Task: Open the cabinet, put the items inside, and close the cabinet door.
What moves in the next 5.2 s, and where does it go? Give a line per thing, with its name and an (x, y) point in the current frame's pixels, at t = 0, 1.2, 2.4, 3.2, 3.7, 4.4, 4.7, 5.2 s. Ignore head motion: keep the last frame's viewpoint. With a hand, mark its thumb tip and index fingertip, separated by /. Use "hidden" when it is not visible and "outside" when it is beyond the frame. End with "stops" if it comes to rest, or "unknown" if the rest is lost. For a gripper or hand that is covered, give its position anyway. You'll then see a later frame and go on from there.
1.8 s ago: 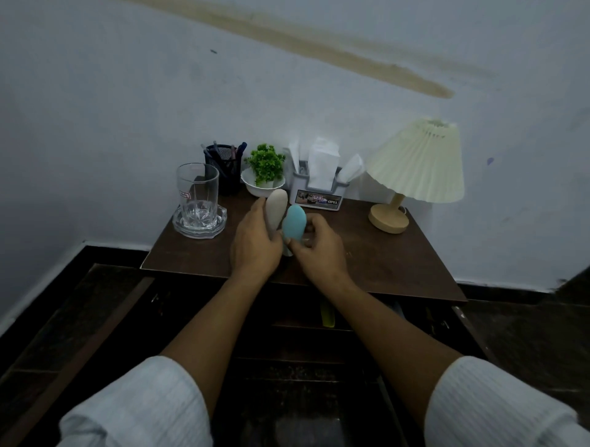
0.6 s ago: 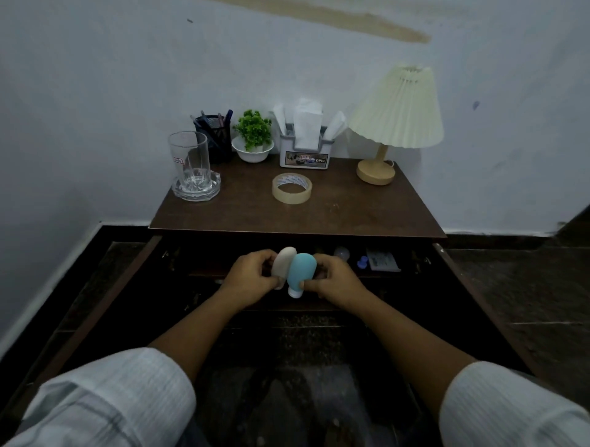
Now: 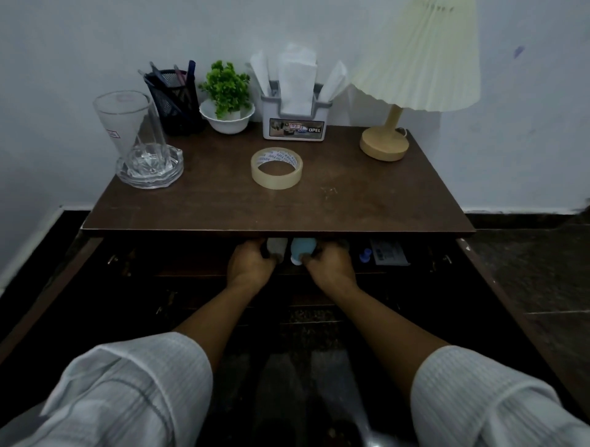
roll of beige tape: (277, 168) (277, 168) (277, 168) (259, 194) (222, 292) (239, 254) (247, 250) (258, 245)
left hand: (279, 254)/(268, 243) (292, 298)/(280, 256) (278, 253)/(275, 247) (227, 194)/(236, 189) (183, 285)/(196, 292) (224, 263)/(223, 246) (226, 267)/(225, 250) (239, 267)/(243, 243)
right hand: (301, 254)/(308, 250) (298, 297)/(293, 259) (291, 242)/(285, 245) (265, 215)/(277, 198) (240, 313)/(247, 294) (259, 285)/(250, 260) (266, 299)/(253, 276) (266, 301)/(255, 277)

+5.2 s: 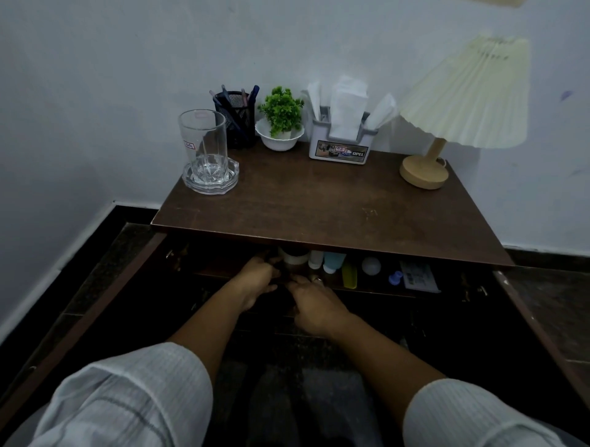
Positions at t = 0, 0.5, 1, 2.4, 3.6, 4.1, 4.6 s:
clear drinking glass with glass coaster: (207, 154) (207, 154) (207, 155) (256, 168) (252, 273) (244, 257) (240, 257)
left hand: (277, 275)/(280, 252) (237, 252)/(241, 258) (199, 178)/(184, 156) (273, 221)/(221, 144) (265, 302)/(225, 257) (258, 276)/(224, 242) (244, 283)/(218, 269)
right hand: (298, 310)/(288, 286) (274, 270)/(264, 264) (216, 198)/(239, 163) (239, 178)/(262, 134) (243, 289)/(257, 255) (235, 262)/(244, 254) (257, 277)/(264, 259)

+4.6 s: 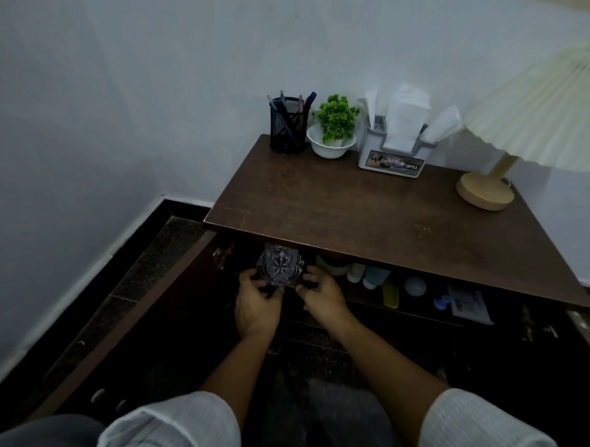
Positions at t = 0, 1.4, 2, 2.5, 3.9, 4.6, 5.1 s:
dark wooden cabinet door: (152, 332) (152, 332) (152, 332) (152, 332) (274, 313) (290, 306) (290, 306)
left hand: (282, 289)/(257, 271) (267, 281)/(257, 263) (264, 292)/(268, 280) (134, 318)/(152, 319) (325, 343)/(338, 331) (387, 304)/(394, 293) outside
right hand: (296, 285)/(303, 267) (295, 284)/(296, 261) (298, 295)/(296, 272) (216, 345)/(210, 329) (357, 309)/(342, 309) (449, 309)/(435, 305) outside

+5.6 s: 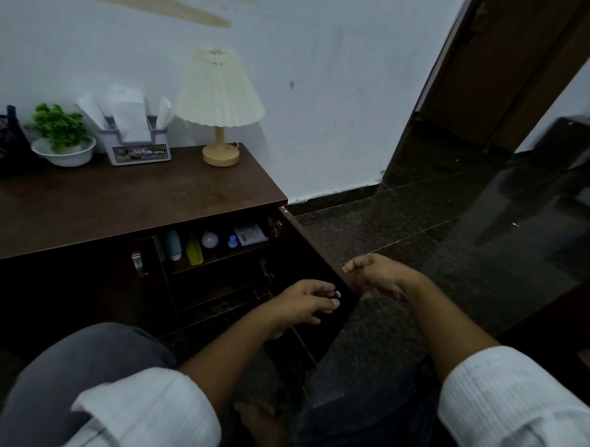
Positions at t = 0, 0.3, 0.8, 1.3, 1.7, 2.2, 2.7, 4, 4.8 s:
dark wooden cabinet door: (315, 272) (299, 287) (243, 278) (234, 254) (220, 261) stops
black mesh pen holder: (13, 146) (13, 146) (13, 146) (13, 146) (13, 146) (13, 146) (13, 146) (13, 146) outside
left hand: (336, 303)/(334, 287) (295, 302)/(302, 299) (170, 282)/(183, 277) (132, 263)/(137, 253) (117, 186)/(125, 178) (116, 151)/(102, 141) (133, 157)/(115, 141) (55, 168)/(42, 150) outside
right hand: (361, 287)/(342, 280) (322, 308)/(314, 306) (203, 287)/(209, 292) (168, 256)/(173, 254) (137, 176)/(130, 180) (163, 148)/(172, 140) (159, 155)/(162, 137) (92, 171)/(93, 149) (18, 189)/(19, 155)

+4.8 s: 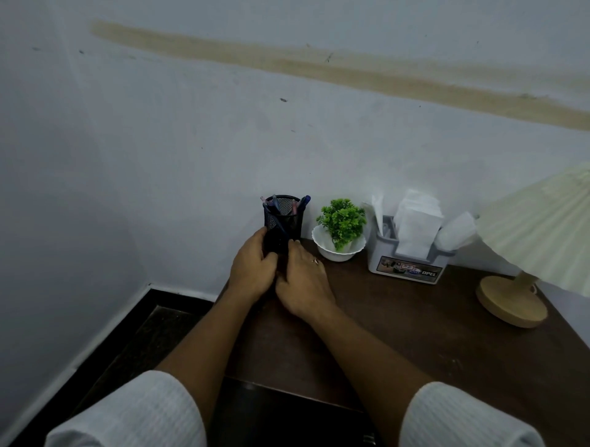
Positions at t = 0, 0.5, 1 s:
black mesh pen holder: (282, 226) (285, 223) (299, 228)
left hand: (273, 257)/(277, 231) (274, 262)/(273, 235) (440, 340)/(440, 310)
right hand: (281, 276)/(293, 239) (290, 276)/(296, 247) (511, 346)/(498, 324)

